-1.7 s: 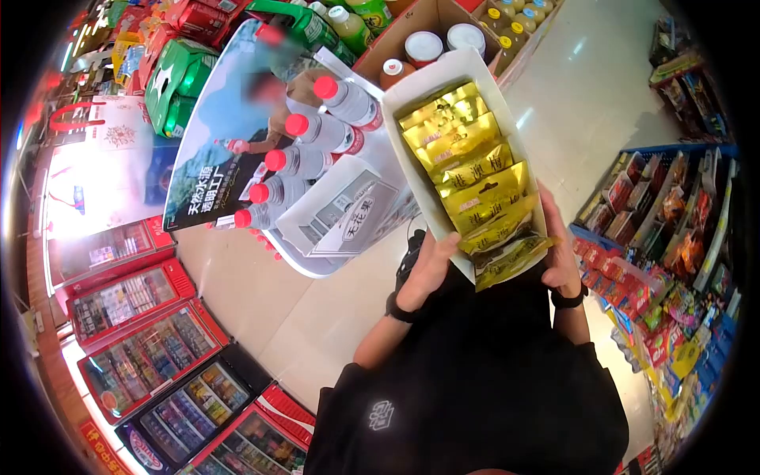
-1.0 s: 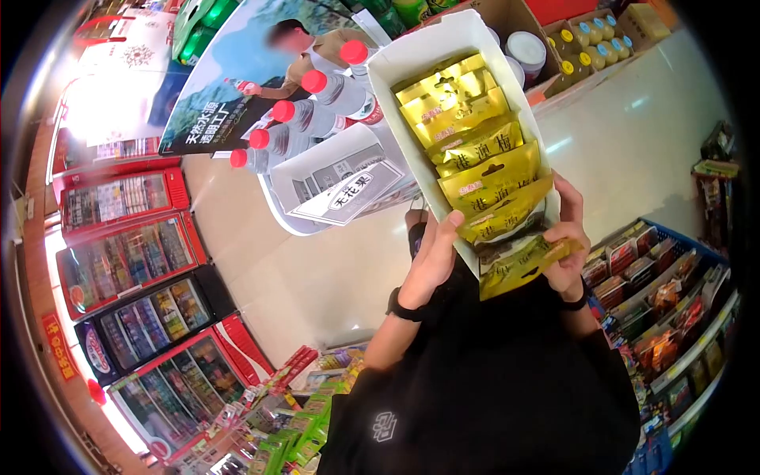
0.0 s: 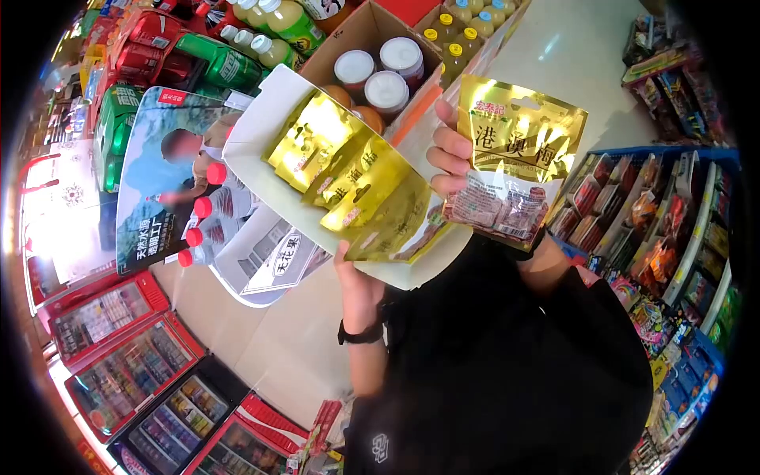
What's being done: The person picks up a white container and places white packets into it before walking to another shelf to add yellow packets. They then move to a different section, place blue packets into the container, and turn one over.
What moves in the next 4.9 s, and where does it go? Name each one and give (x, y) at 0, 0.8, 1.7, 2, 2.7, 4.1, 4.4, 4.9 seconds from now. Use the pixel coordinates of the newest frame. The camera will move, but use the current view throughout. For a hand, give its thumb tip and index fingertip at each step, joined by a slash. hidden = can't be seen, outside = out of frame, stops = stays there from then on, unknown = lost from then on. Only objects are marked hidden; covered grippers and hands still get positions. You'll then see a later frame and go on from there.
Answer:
gold dried plum packet: (513, 162) (512, 176) (520, 182) (462, 178) (437, 170) (474, 157) (459, 160) (540, 161)
left hand: (335, 240)/(354, 212) (343, 241)/(355, 215) (341, 241)/(350, 212) (341, 241)/(353, 214) (332, 245)/(352, 214) (340, 251)/(354, 219) (335, 251)/(352, 219) (326, 251)/(338, 218)
right hand: (499, 113)/(429, 104) (511, 127)/(432, 112) (535, 137)/(449, 110) (499, 170)/(482, 113) (479, 171)/(475, 120) (508, 132)/(489, 100) (498, 137)/(473, 102) (534, 127)/(493, 100)

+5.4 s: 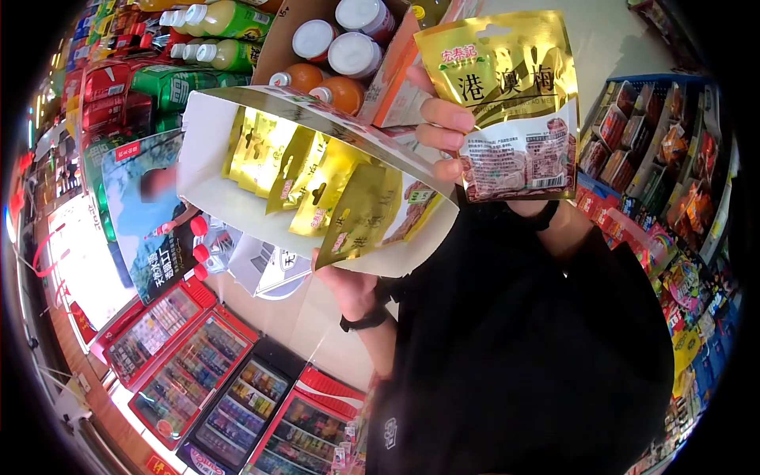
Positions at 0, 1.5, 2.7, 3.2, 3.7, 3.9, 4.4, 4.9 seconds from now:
gold dried plum packet: (508, 109) (507, 121) (519, 148) (469, 171) (432, 161) (430, 161) (434, 168) (429, 172)
left hand: (309, 252)/(318, 209) (304, 259)/(317, 213) (313, 253)/(323, 209) (311, 253)/(325, 206) (311, 255)/(328, 203) stops
right hand: (483, 85)/(417, 80) (479, 103)/(405, 107) (494, 96)/(404, 91) (491, 124)/(465, 90) (485, 136)/(489, 135) (485, 138)/(489, 138) (489, 149)/(481, 140) (482, 150)/(468, 136)

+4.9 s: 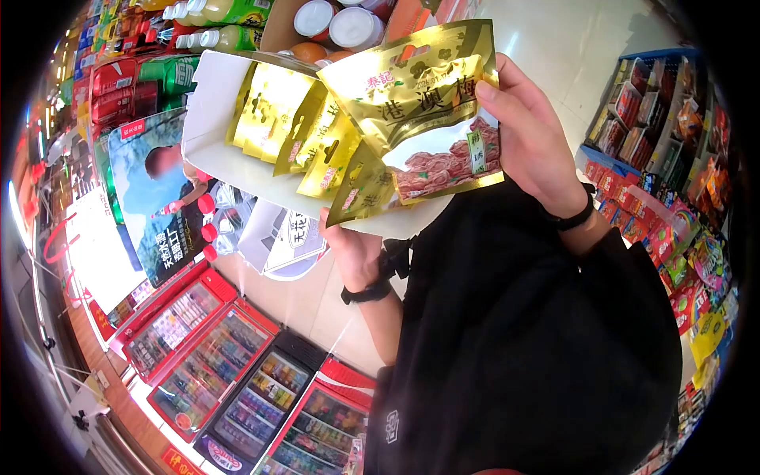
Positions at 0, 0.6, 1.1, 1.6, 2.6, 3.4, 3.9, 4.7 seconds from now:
white display box of gold packets: (315, 145) (322, 140) (312, 133) (327, 122) (347, 67) (311, 11) (315, 9) (300, 6)
gold dried plum packet: (424, 112) (430, 145) (453, 230) (440, 171) (506, 137) (383, 29) (381, 30) (377, 18)
left hand: (315, 214)/(336, 168) (322, 214)/(339, 170) (332, 200)/(341, 162) (351, 199)/(350, 160) (351, 195)/(374, 104) (339, 70)/(365, 58) (371, 67)/(349, 67) (346, 82)/(318, 80)
right hand: (478, 83)/(462, 72) (476, 129)/(460, 109) (445, 190)/(453, 184) (454, 145)/(437, 87) (504, 143)/(478, 63) (403, 33)/(396, 1) outside outside

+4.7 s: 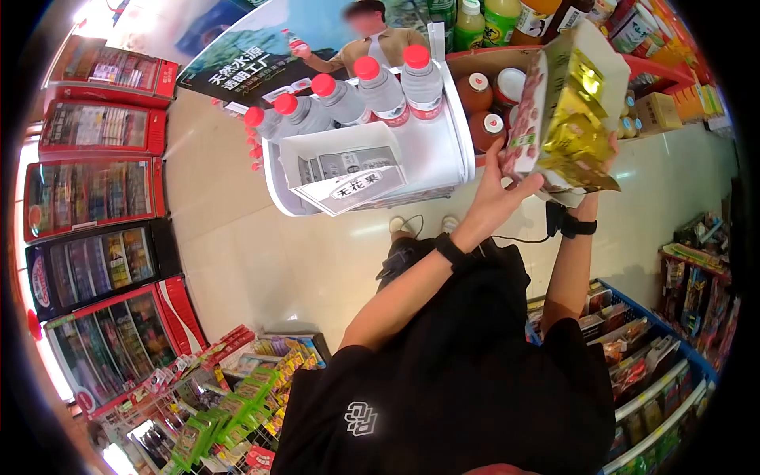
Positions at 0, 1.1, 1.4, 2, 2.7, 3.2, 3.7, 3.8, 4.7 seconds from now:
white display box of gold packets: (566, 113) (544, 72) (539, 67) (536, 61) (536, 61) hidden hidden hidden hidden
gold dried plum packet: (578, 172) (491, 67) (489, 68) (483, 75) hidden hidden hidden hidden hidden
left hand: (536, 177)/(503, 137) (512, 139)/(477, 114) (518, 143)/(480, 113) (255, 312)/(277, 248) (340, 292)/(337, 289) (318, 320)/(323, 319) (326, 347)/(336, 346) (323, 344)/(333, 343) (252, 334)/(262, 333)
right hand: (612, 131)/(586, 111) (559, 84)/(558, 98) (563, 85)/(553, 85) (543, 132)/(543, 117) (448, 231)/(448, 237) (304, 289)/(310, 285) (262, 312)/(262, 309) (259, 306)/(259, 302) (203, 258)/(206, 254)

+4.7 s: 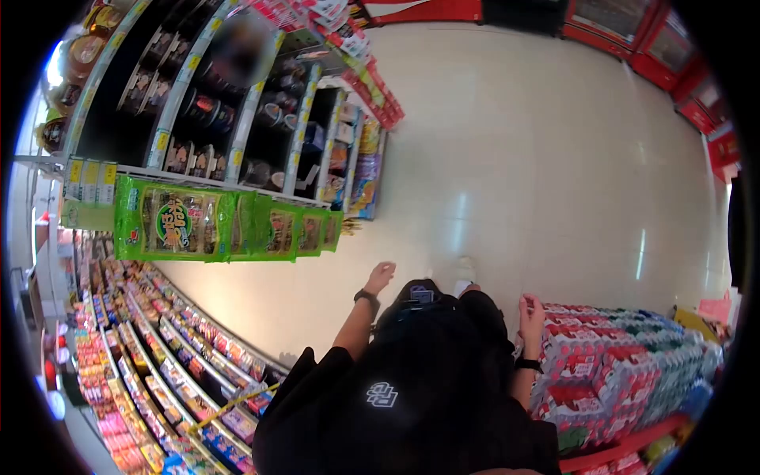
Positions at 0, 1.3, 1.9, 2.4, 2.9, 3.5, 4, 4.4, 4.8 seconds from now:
white display box of blue packets: (313, 138) (313, 138) (313, 138) (313, 138) (313, 138) (313, 138) (314, 141) (314, 139) (331, 135)
left hand: (394, 265)/(393, 266) (362, 224)/(367, 231) (373, 215)/(380, 220) (389, 188)/(395, 191) (450, 182)/(458, 183) (405, 189)/(412, 193) (390, 164)/(397, 170) (344, 169)/(351, 173) (340, 145)/(354, 156)
right hand: (523, 299)/(526, 296) (402, 129)/(404, 126) (355, 113)/(355, 112) (361, 101)/(361, 101) (371, 109)/(370, 111) (326, 123)/(328, 125) (314, 128)/(316, 131) (318, 124)/(321, 129) (351, 115)/(351, 118)

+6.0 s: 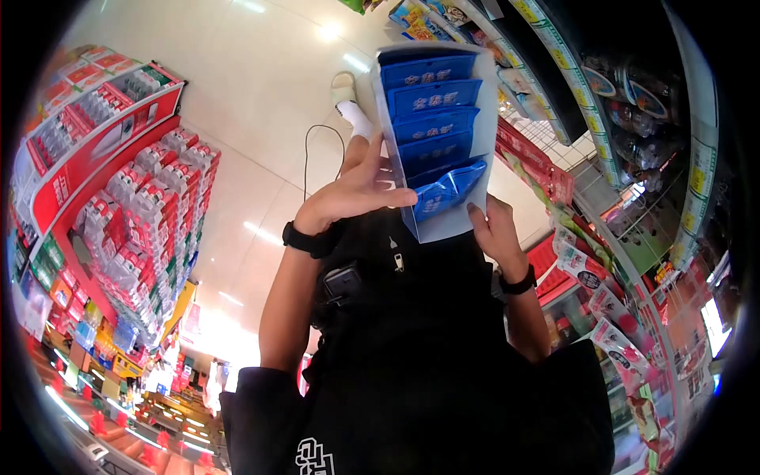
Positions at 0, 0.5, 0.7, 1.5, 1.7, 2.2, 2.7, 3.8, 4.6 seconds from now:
white display box of blue packets: (435, 140) (495, 198) (496, 221) (202, 337) (163, 347) (109, 290) (34, 251) hidden hidden
blue snack packet: (448, 192) (499, 278) (494, 294) (268, 370) (219, 379) (153, 324) (44, 284) hidden hidden
left hand: (413, 198)/(391, 132) (450, 310)/(423, 187) (427, 331)/(399, 209) (228, 387)/(210, 294) (199, 396)/(165, 311) (146, 359)/(124, 285) (71, 309)/(67, 251) (22, 250)/(28, 214) unknown
right hand: (474, 207)/(471, 191) (529, 296)/(533, 262) (525, 315)/(525, 284) (345, 399)/(310, 373) (269, 406)/(237, 381) (174, 381)/(150, 349) unknown

